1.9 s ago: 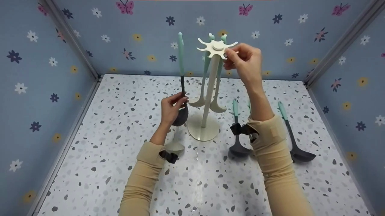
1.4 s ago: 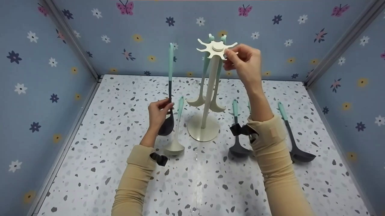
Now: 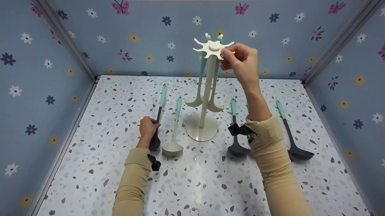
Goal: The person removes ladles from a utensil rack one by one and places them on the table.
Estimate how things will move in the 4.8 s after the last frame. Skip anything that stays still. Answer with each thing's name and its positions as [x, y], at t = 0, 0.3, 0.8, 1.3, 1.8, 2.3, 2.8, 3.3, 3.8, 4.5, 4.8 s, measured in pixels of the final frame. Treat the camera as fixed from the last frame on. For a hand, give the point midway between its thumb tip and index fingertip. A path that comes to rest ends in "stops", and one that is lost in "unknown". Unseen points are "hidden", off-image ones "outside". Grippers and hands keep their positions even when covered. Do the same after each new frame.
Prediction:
black ladle with mint handle: [159, 114] [160, 118] [159, 121] [160, 122] [159, 122] [154, 147] stops
left hand: [154, 121] [154, 123] [153, 126] [152, 126] [152, 125] [157, 111] [169, 86] [181, 55] [192, 36] [195, 40] [196, 43]
right hand: [217, 50] [217, 50] [218, 50] [217, 50] [218, 50] [218, 49] [222, 47] [225, 47] [226, 48] [228, 46] [230, 43]

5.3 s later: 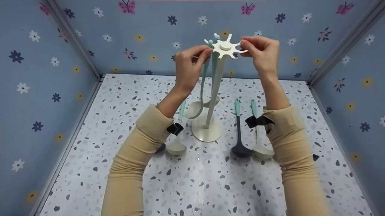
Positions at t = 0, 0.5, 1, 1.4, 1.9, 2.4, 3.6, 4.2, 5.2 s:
left hand: [207, 49] [216, 53] [221, 54] [223, 55] [219, 55] [205, 69] [205, 95] [204, 98] [199, 97]
right hand: [237, 38] [232, 34] [230, 33] [232, 33] [240, 36] [233, 43] stops

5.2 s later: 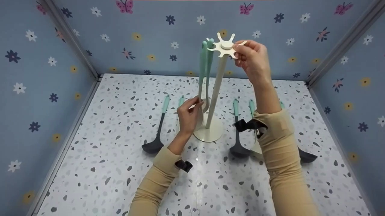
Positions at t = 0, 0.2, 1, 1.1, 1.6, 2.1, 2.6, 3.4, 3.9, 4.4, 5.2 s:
cream ladle with mint handle: [201, 85] [196, 86] [169, 88] [164, 92] [149, 101] [144, 111] [143, 118] [142, 122] [143, 122] [144, 120] [141, 125]
left hand: [197, 97] [193, 97] [166, 97] [161, 98] [145, 105] [138, 113] [135, 121] [134, 122] [134, 122] [140, 119] [170, 101]

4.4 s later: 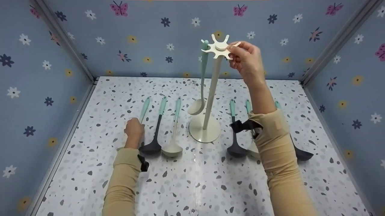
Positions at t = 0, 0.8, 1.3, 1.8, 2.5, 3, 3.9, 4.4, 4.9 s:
cream ladle with mint handle: [203, 81] [203, 81] [203, 81] [202, 81] [203, 82] [201, 82] [197, 80] [185, 76] [165, 80]
left hand: [137, 122] [166, 103] [186, 97] [197, 93] [200, 95] [197, 97] [192, 95] [181, 93] [160, 94]

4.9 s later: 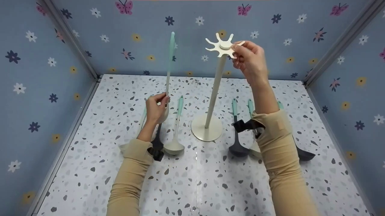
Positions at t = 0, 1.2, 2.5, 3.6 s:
cream ladle with mint handle: [168, 78] [129, 109] [125, 121] [126, 121]
left hand: [164, 92] [122, 114] [116, 123] [121, 125]

